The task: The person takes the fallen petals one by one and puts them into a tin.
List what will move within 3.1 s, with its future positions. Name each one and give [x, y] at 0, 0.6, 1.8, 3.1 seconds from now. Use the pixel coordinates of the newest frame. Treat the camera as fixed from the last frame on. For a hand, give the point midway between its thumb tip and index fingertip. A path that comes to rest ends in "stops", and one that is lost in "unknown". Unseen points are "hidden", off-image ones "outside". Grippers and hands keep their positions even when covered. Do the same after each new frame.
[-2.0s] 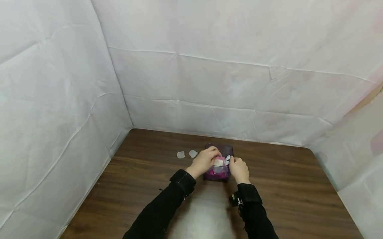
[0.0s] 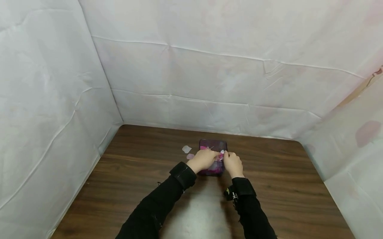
light pink petal: [190, 157] hidden [213, 147] hidden
left hand: [218, 156] [193, 153] [212, 150] [186, 155]

